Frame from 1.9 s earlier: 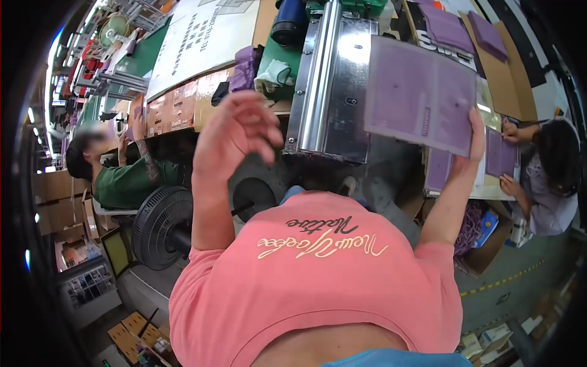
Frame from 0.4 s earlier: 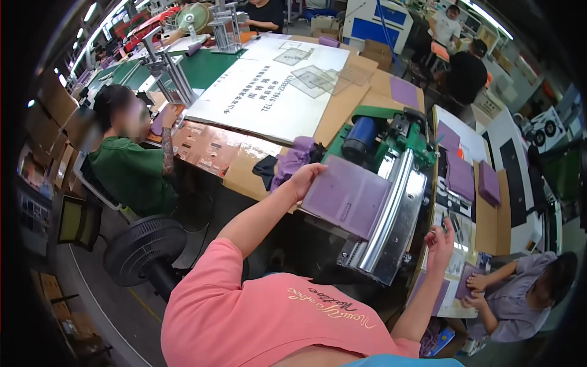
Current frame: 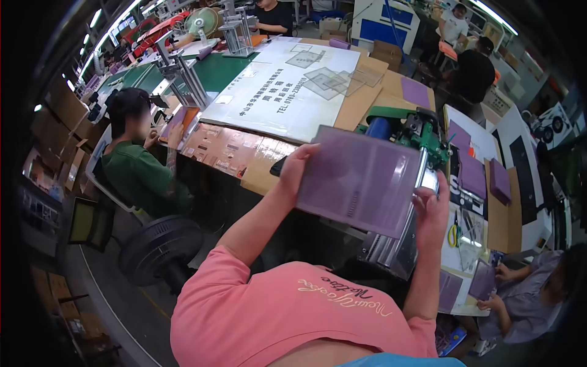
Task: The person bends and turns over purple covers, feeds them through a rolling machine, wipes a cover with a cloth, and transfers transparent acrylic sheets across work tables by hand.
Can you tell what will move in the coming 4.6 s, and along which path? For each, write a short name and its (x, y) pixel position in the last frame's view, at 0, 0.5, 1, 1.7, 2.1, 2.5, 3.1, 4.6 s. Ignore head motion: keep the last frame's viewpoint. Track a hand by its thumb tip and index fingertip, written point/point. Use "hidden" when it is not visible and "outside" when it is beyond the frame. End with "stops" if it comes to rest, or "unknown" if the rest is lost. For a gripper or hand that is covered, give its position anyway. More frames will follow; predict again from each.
translucent purple cover: (358, 182) (450, 238) (424, 234) (383, 215) (360, 201) (299, 164) (262, 47) (267, 68)
left hand: (314, 149)/(331, 152) (422, 230)/(425, 217) (361, 193)/(357, 176) (375, 185)/(372, 179) (335, 167)/(334, 172) (270, 132)/(275, 136) (250, 56)/(254, 43) (251, 275)/(269, 220)
right hand: (431, 196)/(437, 177) (486, 251)/(482, 239) (462, 242)/(459, 234) (444, 231)/(450, 221) (456, 246)/(462, 237) (463, 241)/(469, 232) (460, 281)/(466, 276) (509, 305)/(525, 243)

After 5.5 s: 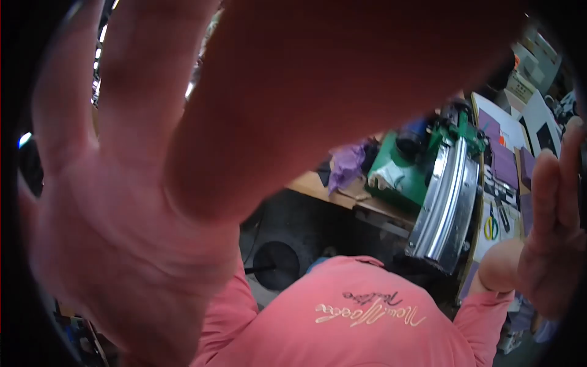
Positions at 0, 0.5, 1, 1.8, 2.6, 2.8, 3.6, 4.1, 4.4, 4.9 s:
left hand: (297, 281)/(325, 223) (318, 319)/(384, 250) (297, 361)/(370, 335) (233, 362)/outside (244, 332)/(254, 339) (265, 295)/(279, 299) (298, 199)/(307, 185) (296, 191)/(303, 177) (292, 184)/(299, 173) (233, 197)/(252, 184)
right hand: (519, 265)/(505, 221) outside/(338, 366) outside outside/(314, 357) (387, 304)/(364, 283) (421, 287)/(402, 265) (422, 266)/(409, 245) (404, 251)/(393, 232) (388, 243)/(380, 223) (366, 243)/(362, 221)

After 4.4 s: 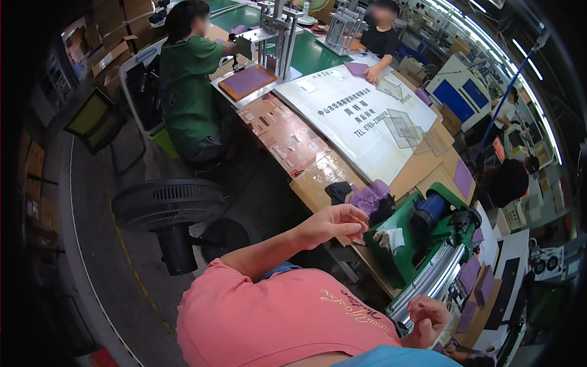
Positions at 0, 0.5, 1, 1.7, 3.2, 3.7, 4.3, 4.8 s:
translucent purple cover: outside outside outside outside (422, 360) (435, 345) (402, 292) (408, 298)
left hand: (358, 229)/(366, 222) (377, 263)/(403, 261) (384, 274)/(392, 281) (371, 230)/(376, 226) (426, 359)/(421, 358) (443, 337)/(438, 337) (408, 265)/(408, 272) (413, 269)/(412, 277)
right hand: (425, 319)/(422, 302) (409, 314)/(411, 296) (404, 302)/(407, 284) (395, 321)/(399, 305) (426, 364)/(427, 359) (465, 355)/(463, 344) (460, 313)/(460, 302) (452, 325)/(457, 304)

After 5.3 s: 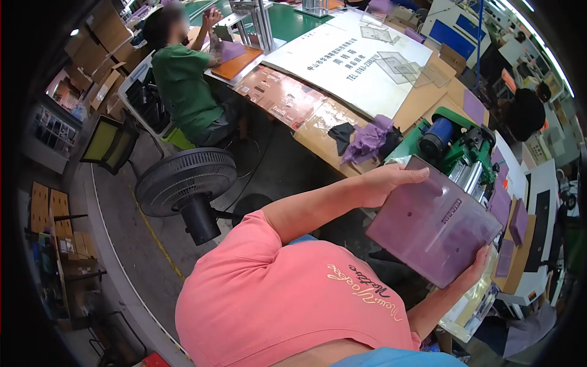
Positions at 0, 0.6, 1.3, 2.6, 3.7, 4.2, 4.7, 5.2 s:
translucent purple cover: (434, 222) (440, 229) (436, 244) (463, 252) (416, 179) (412, 145) (401, 107) (404, 155)
left hand: (425, 169)/(430, 183) (440, 156)/(450, 180) (450, 182)/(452, 204) (408, 268)/(397, 272) (406, 140)/(409, 156) (392, 106)/(401, 123) (374, 87)/(386, 101) (389, 120)/(397, 136)
right hand: (483, 248)/(485, 235) (492, 248)/(488, 235) (496, 255)/(491, 235) (511, 245)/(502, 235) (491, 204)/(491, 196) (451, 199)/(451, 191) (449, 215)/(446, 207) (504, 211)/(498, 177)

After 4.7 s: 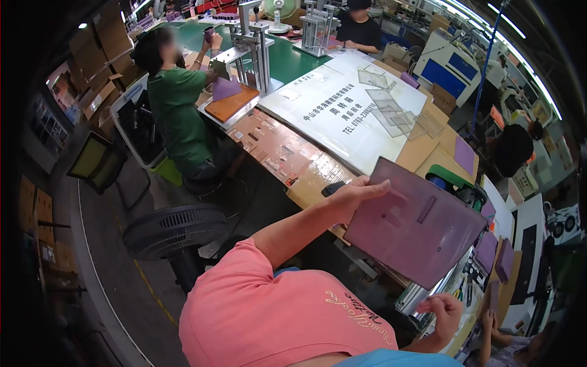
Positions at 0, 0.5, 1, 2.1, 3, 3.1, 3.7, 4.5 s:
translucent purple cover: (415, 223) (407, 254) (420, 253) (460, 290) (454, 302) (452, 301) (467, 302) (493, 261)
left hand: (387, 185)/(396, 197) (399, 225)/(402, 236) (405, 212)/(412, 225) (419, 298)/(416, 302) (419, 265)/(416, 251) (420, 265)/(416, 251) (482, 288)/(499, 252) (480, 264)/(480, 268)
right hand: (439, 296)/(438, 287) (489, 299)/(488, 265) (447, 293)/(452, 271) (478, 311)/(479, 300) (470, 319)/(469, 312) (469, 318)/(467, 311) (488, 324)/(492, 314) (487, 347)/(496, 302)

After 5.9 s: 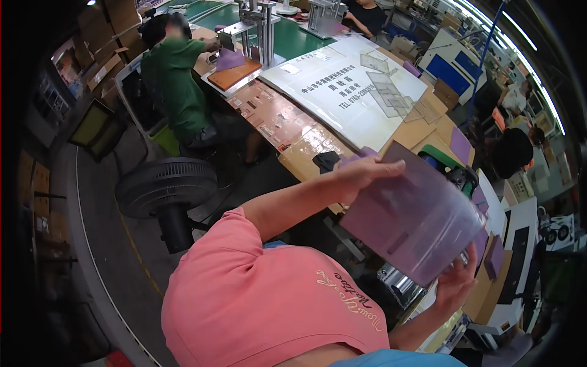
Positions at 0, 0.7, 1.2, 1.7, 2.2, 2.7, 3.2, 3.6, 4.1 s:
translucent purple cover: (413, 214) (423, 251) (461, 266) (461, 283) (449, 292) (436, 281) (425, 266) (408, 243) (402, 219)
left hand: (400, 162)/(407, 177) (422, 192)/(426, 205) (432, 273)/(427, 275) (426, 309)/(412, 311) (428, 239)/(430, 228) (408, 227)/(403, 211) (420, 236)/(411, 211) (405, 212)/(402, 209) (391, 179)/(398, 183)
right hand: (467, 270)/(463, 246) (458, 280)/(466, 262) (479, 299)/(483, 287) (472, 316)/(476, 305) (463, 319)/(466, 311) (453, 301)/(454, 295) (439, 287)/(442, 280) (442, 282)/(453, 273) (454, 263)/(468, 256)

